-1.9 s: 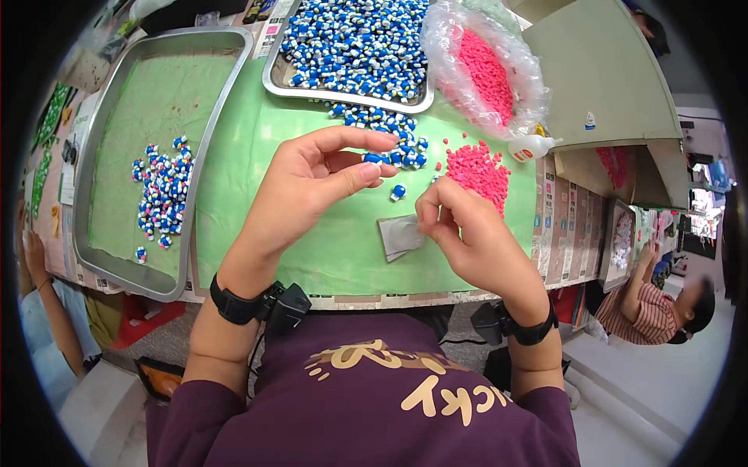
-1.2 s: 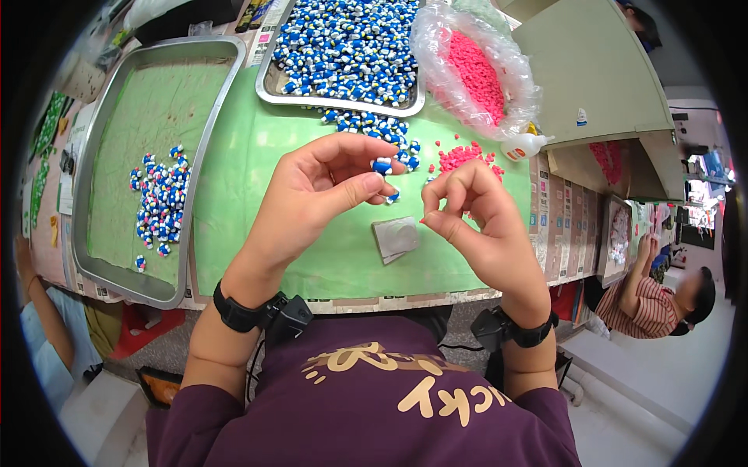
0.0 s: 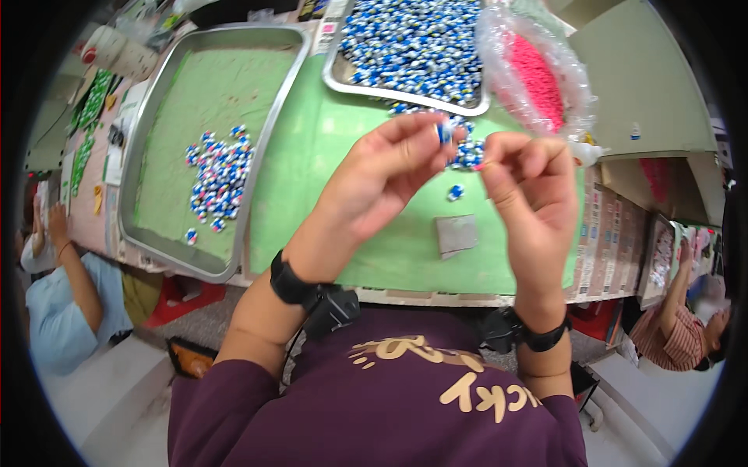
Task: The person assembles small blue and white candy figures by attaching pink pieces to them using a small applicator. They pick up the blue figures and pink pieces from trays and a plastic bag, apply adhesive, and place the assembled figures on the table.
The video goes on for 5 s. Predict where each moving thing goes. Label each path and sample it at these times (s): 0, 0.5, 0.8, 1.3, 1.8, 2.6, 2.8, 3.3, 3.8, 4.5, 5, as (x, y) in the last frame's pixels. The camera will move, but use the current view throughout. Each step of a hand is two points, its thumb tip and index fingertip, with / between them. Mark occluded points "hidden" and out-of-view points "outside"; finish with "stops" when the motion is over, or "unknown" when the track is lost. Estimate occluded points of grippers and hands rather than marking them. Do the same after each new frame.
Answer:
blue and white candy figure: (445, 132) (463, 121) (501, 154) (496, 173) (196, 151) hidden hidden hidden hidden hidden hidden
blue and white candy figure: (456, 191) (456, 191) (456, 191) (456, 191) (456, 191) (448, 190) hidden hidden hidden (438, 168) (437, 163)
tiny pink piece: (478, 168) (500, 164) (516, 169) hidden hidden hidden hidden hidden hidden hidden hidden
left hand: (416, 134)/(436, 118) (450, 133)/(449, 95) (491, 177)/(488, 137) (484, 198)/(493, 167) (198, 158)/(192, 149) (445, 203)/(454, 190) (448, 203)/(454, 188) (518, 208)/(524, 216) (512, 204)/(505, 212) (436, 174)/(449, 149) (428, 174)/(437, 147)
right hand: (485, 170)/(523, 168) (508, 167)/(553, 170) (523, 174)/(562, 185) (501, 179)/(539, 178) (546, 222)/(553, 220) (522, 223)/(520, 219) (516, 231)/(516, 226) (518, 223)/(536, 232) (517, 217)/(531, 226) (494, 234)/(501, 232) (488, 229)/(509, 228)

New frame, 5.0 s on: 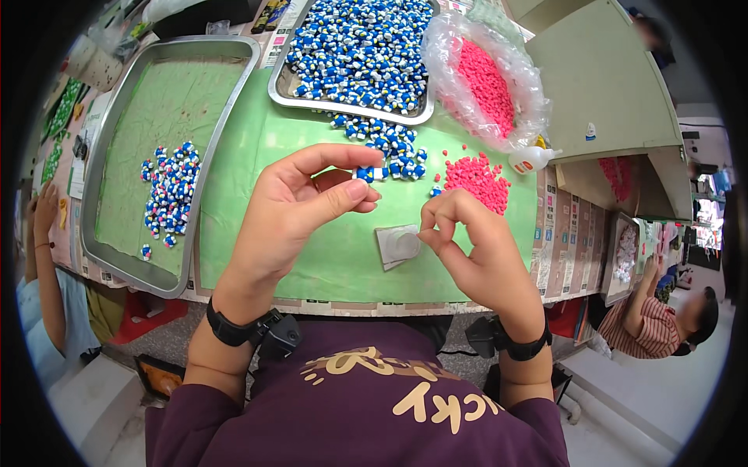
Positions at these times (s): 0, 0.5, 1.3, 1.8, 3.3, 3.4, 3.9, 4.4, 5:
blue and white candy figure: (368, 174) (420, 193) (348, 182) (161, 153) (207, 135) stops
blue and white candy figure: hidden hidden hidden hidden (329, 175) (328, 175) (328, 179) (326, 168) (310, 164)
small white glue bottle: (532, 159) (532, 159) (532, 159) (526, 159) (456, 235) (456, 235) (458, 237) (458, 231) (535, 165)
tiny pink piece: (418, 236) (435, 202) hidden hidden hidden hidden hidden hidden hidden
left hand: (360, 185)/(372, 157) (413, 214)/(411, 175) (339, 198)/(333, 181) (151, 162)/(144, 152) (333, 182)/(340, 172) (332, 182)/(338, 171) (333, 188)/(334, 174) (329, 177)/(330, 163) (309, 176)/(318, 154)
right hand: (430, 237)/(451, 235) (441, 209)/(486, 222) (514, 193)/(544, 188) (515, 164)/(528, 153) (472, 239)/(459, 218) (472, 239)/(459, 218) (473, 243)/(462, 222) (466, 240)/(459, 213) (522, 169)/(533, 156)

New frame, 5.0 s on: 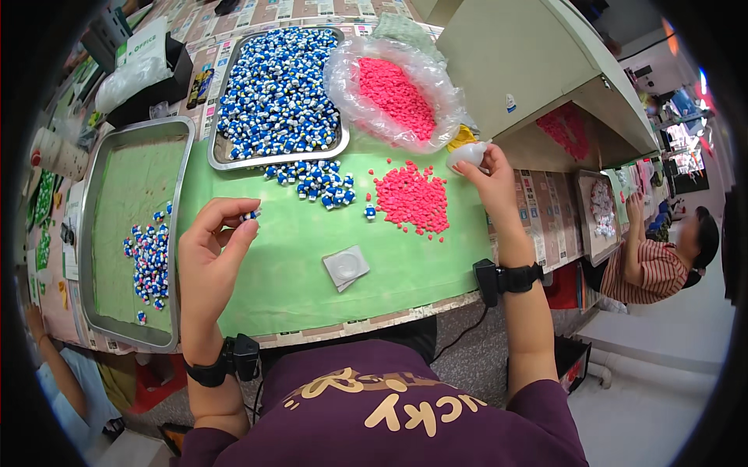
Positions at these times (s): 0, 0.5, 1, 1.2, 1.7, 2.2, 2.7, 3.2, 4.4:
blue and white candy figure: (250, 216) (249, 216) (325, 251) (362, 268) (329, 245) (298, 222) (271, 220) (278, 222) (319, 228)
tiny pink piece: hidden hidden hidden hidden hidden (366, 255) hidden hidden (326, 231)
left hand: (252, 226)/(255, 206) (248, 230)/(250, 206) (295, 243)/(306, 232) (357, 265)/(369, 255) (349, 252)/(352, 256) (303, 224)/(309, 201) (272, 229)/(272, 202) (278, 234)/(278, 206) (322, 248)/(312, 217)
right hand: (459, 163)/(469, 147) (454, 240)/(459, 231) (444, 251)/(442, 247) (395, 270)/(391, 271) (368, 259)/(378, 265) (387, 254)/(385, 250) (378, 258)/(372, 259) (377, 262)/(370, 263) (336, 235)/(369, 239)

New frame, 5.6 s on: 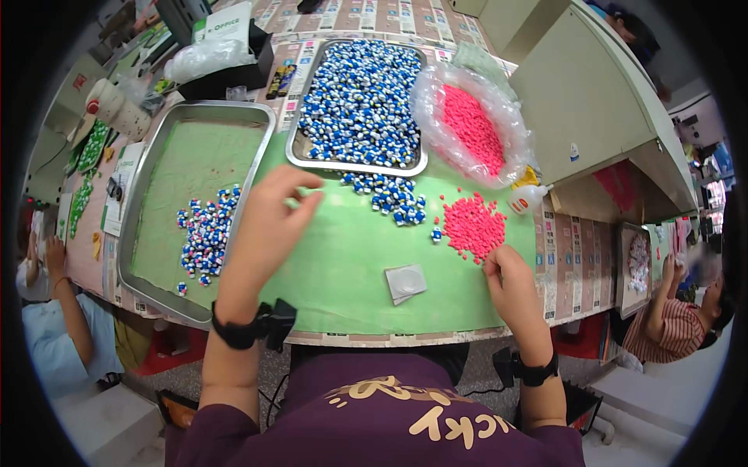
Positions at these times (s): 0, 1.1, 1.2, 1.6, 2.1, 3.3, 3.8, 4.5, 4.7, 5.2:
blue and white candy figure: hidden (343, 219) (346, 224) hidden hidden (364, 227) (377, 231) (419, 232) (418, 230) (390, 241)
tiny pink piece: hidden hidden hidden hidden hidden hidden (423, 280) (424, 240) (423, 240) hidden
left hand: (315, 196)/(317, 183) (354, 226)/(356, 213) (359, 231)/(361, 223) (423, 244)/(433, 241) (416, 243)/(419, 251) (364, 237)/(372, 209) (372, 243)/(378, 213) (403, 234)/(418, 222) (407, 239)/(417, 222) (381, 251)/(387, 233)
right hand: (492, 272)/(496, 269) (492, 279)/(489, 275) (489, 279)/(487, 275) (442, 256)/(449, 251) (427, 257)/(444, 258) (438, 286)/(438, 287) (440, 283)/(449, 286) (430, 242)/(455, 256) (427, 242)/(452, 256) (436, 248)/(471, 246)

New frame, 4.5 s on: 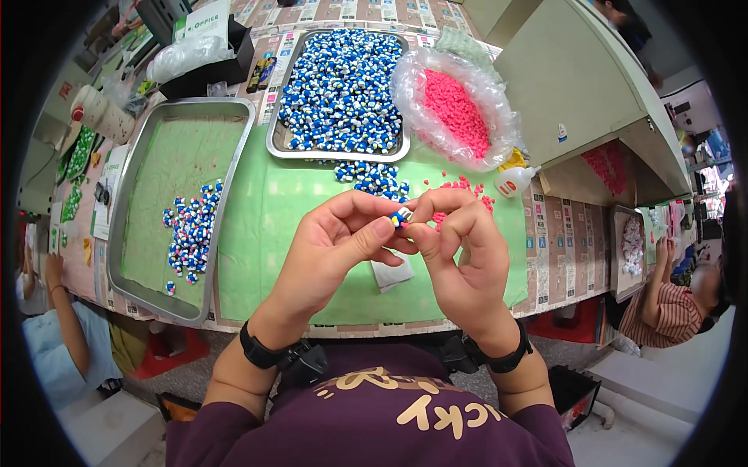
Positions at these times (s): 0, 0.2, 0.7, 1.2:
blue and white candy figure: (400, 217) (399, 216) (371, 228) (179, 201)
left hand: (383, 220)/(399, 207) (388, 225)/(398, 208) (362, 238)/(367, 220) (199, 195)/(189, 183)
right hand: (411, 227)/(437, 241) (408, 227)/(434, 241) (419, 233)/(454, 230) (487, 246)/(490, 243)

